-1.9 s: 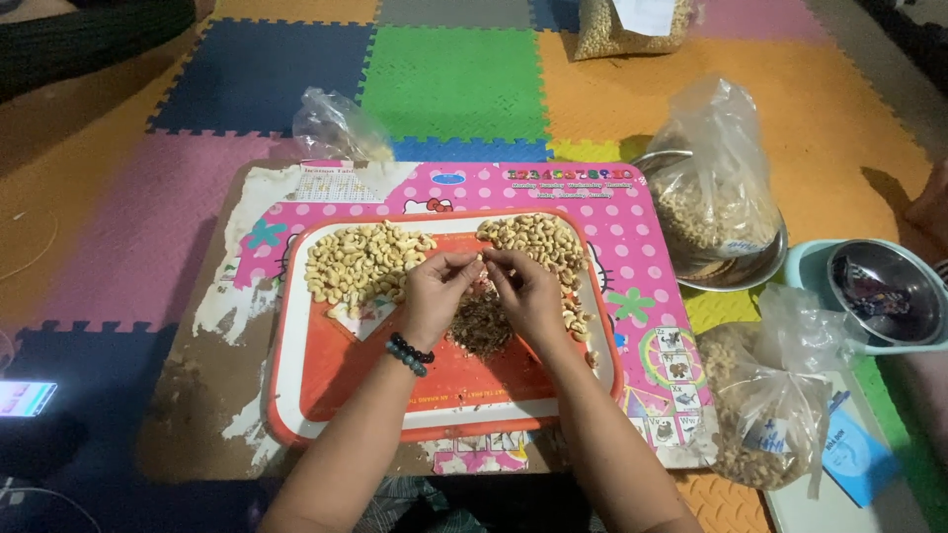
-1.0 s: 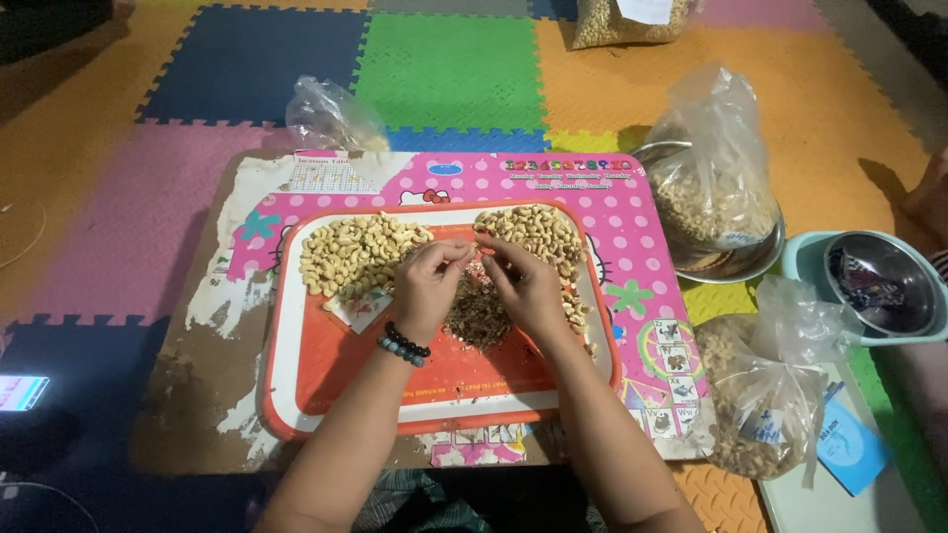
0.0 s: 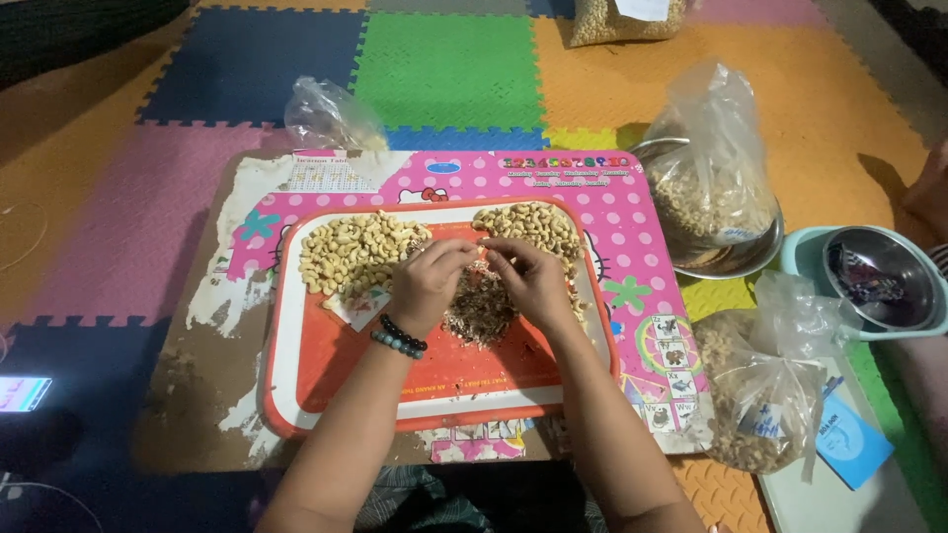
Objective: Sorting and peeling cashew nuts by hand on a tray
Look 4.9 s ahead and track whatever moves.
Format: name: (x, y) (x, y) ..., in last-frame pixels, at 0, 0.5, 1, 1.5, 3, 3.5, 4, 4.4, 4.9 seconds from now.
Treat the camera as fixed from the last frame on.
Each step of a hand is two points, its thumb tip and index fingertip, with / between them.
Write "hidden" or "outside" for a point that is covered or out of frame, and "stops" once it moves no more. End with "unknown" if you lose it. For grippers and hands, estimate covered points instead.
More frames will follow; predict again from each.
cashew nut: hidden hidden (499, 257) (490, 251) (474, 239) (459, 243) (468, 242) stops
left hand: (465, 254)/(473, 258) (456, 257)/(457, 248) (486, 278)/(491, 258) (488, 265)/(485, 241) (471, 245)/(469, 234) (450, 238)/(458, 230) (463, 249)/(466, 236) stops
right hand: (491, 253)/(484, 243) (512, 256)/(523, 222) (505, 261)/(513, 226) (489, 265)/(501, 227) (485, 254)/(481, 229) (799, 272)/(763, 269) (486, 265)/(478, 241) (488, 267)/(477, 243) (487, 262)/(478, 251)

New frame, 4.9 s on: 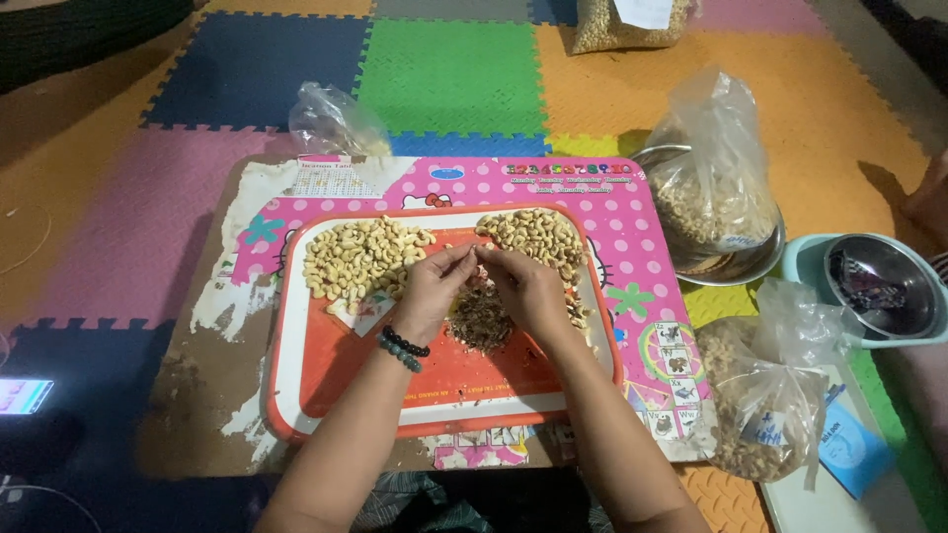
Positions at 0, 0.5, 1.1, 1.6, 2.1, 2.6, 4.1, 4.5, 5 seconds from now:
left hand: (472, 256)/(472, 245) (468, 255)/(473, 253) (475, 258)/(475, 251) (478, 262)/(477, 250) (482, 263)/(477, 251) (484, 264)/(474, 248) (477, 280)/(479, 267) (463, 272)/(464, 253) (444, 248)/(447, 242)
right hand: (490, 267)/(481, 256) (490, 268)/(484, 254) (487, 271)/(482, 252) (503, 257)/(496, 243) (487, 271)/(481, 252) (486, 265)/(484, 246) (516, 271)/(511, 241) (522, 276)/(520, 249) (512, 278)/(513, 236)

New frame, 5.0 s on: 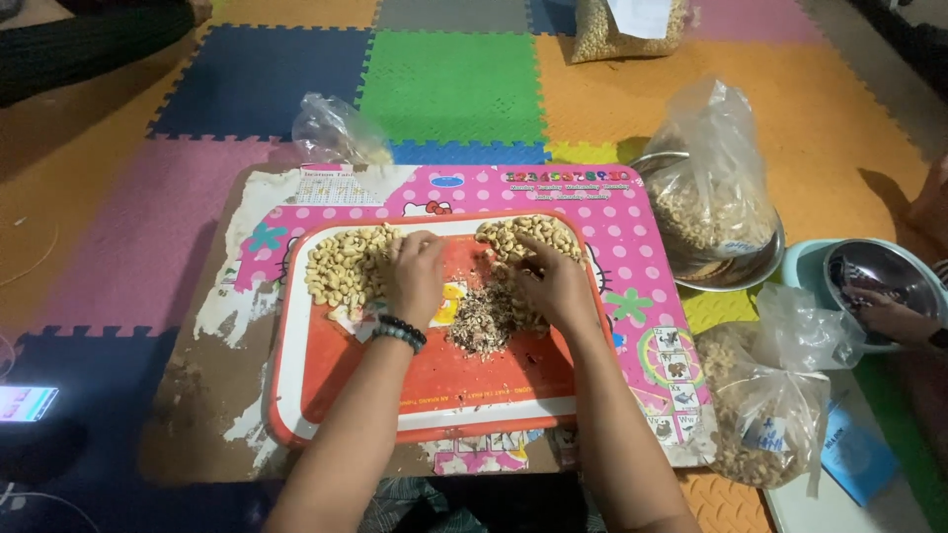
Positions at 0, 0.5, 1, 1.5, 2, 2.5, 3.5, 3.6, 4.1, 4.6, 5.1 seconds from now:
cashew nut: hidden (494, 260) (478, 252) (470, 259) (466, 258) (466, 257) (473, 253) stops
left hand: (443, 253)/(446, 247) (490, 272)/(488, 250) (472, 262)/(472, 245) (463, 254)/(473, 250) (456, 251)/(470, 250) (461, 252)/(470, 256) (472, 257)/(469, 243) (472, 257)/(470, 245) (474, 262)/(470, 248) stops
right hand: (511, 282)/(511, 241) (500, 261)/(512, 226) (490, 269)/(482, 242) (489, 269)/(484, 254) (485, 277)/(476, 262) (487, 278)/(477, 261) (484, 270)/(480, 241) (483, 270)/(479, 242) (482, 269)/(478, 245) stops

